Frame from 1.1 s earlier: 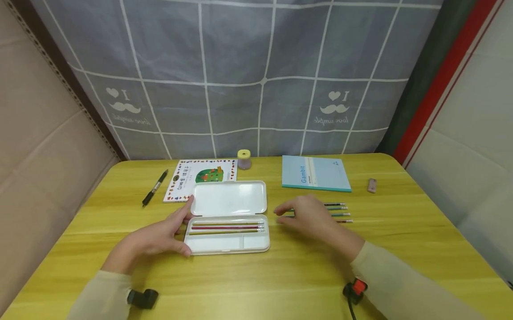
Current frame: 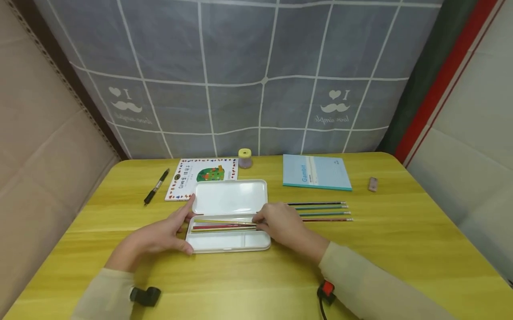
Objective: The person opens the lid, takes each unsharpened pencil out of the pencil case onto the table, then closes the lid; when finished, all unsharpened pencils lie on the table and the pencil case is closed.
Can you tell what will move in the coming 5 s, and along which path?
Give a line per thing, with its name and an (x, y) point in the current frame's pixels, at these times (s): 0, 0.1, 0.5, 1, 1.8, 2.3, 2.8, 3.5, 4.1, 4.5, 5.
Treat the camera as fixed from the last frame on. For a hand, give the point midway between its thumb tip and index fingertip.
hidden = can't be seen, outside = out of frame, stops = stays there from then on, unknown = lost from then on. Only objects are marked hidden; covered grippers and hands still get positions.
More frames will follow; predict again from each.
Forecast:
yellow striped pencil: (230, 221) (229, 226) (230, 224) (238, 222) (269, 221) (282, 222) (299, 222) (314, 224) stops
right hand: (253, 226) (253, 226) (255, 224) (265, 221) (296, 223) (310, 225) (328, 225) (342, 228) (344, 226) (342, 225) (317, 218)

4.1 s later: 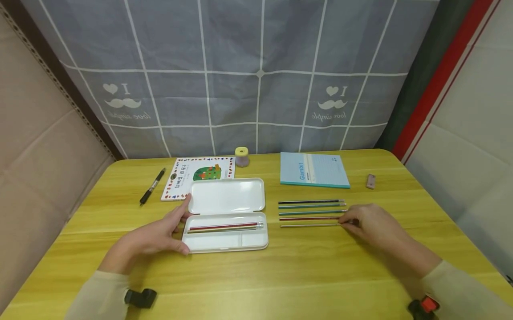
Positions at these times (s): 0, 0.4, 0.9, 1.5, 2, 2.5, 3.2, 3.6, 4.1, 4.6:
red striped pencil: (226, 226) (226, 226) (226, 226) (226, 226) (226, 226) (226, 226) (227, 226) (226, 222) (250, 217) (278, 221)
right hand: (342, 226) (340, 225) (315, 219) (268, 219) (252, 225) (249, 225) (250, 227) (253, 222) (277, 216) (307, 221)

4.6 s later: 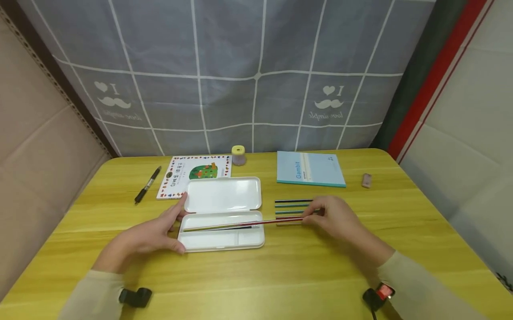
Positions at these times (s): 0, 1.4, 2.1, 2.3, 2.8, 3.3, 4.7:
red striped pencil: (275, 220) (309, 230) (312, 230) stops
right hand: (303, 221) (336, 229) (336, 231) (337, 231) (337, 230) (325, 222) (249, 223)

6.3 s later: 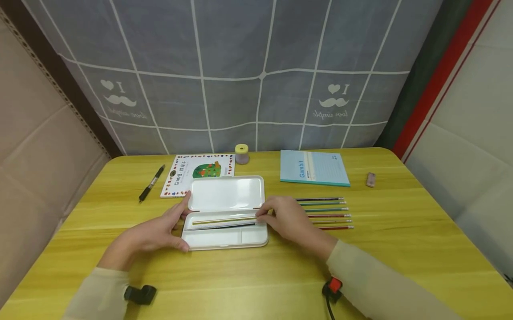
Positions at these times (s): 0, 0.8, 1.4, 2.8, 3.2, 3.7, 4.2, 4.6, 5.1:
yellow striped pencil: (229, 220) (266, 222) (289, 228) (314, 237) (316, 237) stops
right hand: (256, 220) (294, 224) (317, 231) (341, 239) (342, 239) (342, 238) (341, 236) (319, 226) (280, 222)

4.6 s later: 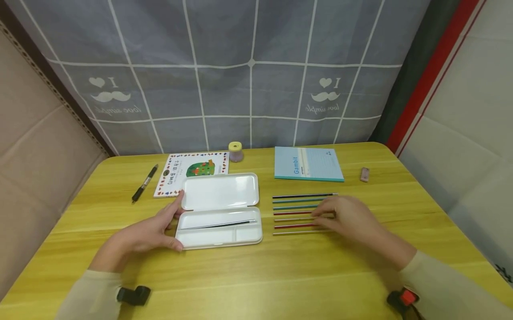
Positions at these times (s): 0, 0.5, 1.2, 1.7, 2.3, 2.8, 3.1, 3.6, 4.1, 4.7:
black striped pencil: (219, 225) (219, 225) (219, 225) (220, 225) (221, 222) (243, 231) (258, 232) (275, 235) (299, 236) (308, 240)
right hand: (313, 222) (273, 218) (246, 220) (245, 223) (252, 222) (275, 230) (290, 232) (308, 237) (332, 240) (339, 242)

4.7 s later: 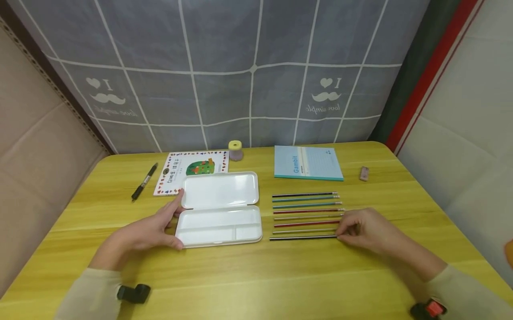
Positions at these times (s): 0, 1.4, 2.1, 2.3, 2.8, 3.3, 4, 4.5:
white plastic pencil case: (220, 209) (220, 209) (220, 209) (220, 209) (220, 209) (220, 208) (220, 209) (218, 223)
right hand: (338, 241) (340, 239) (296, 211) (281, 205) (257, 195) (252, 190) (255, 189) (253, 223)

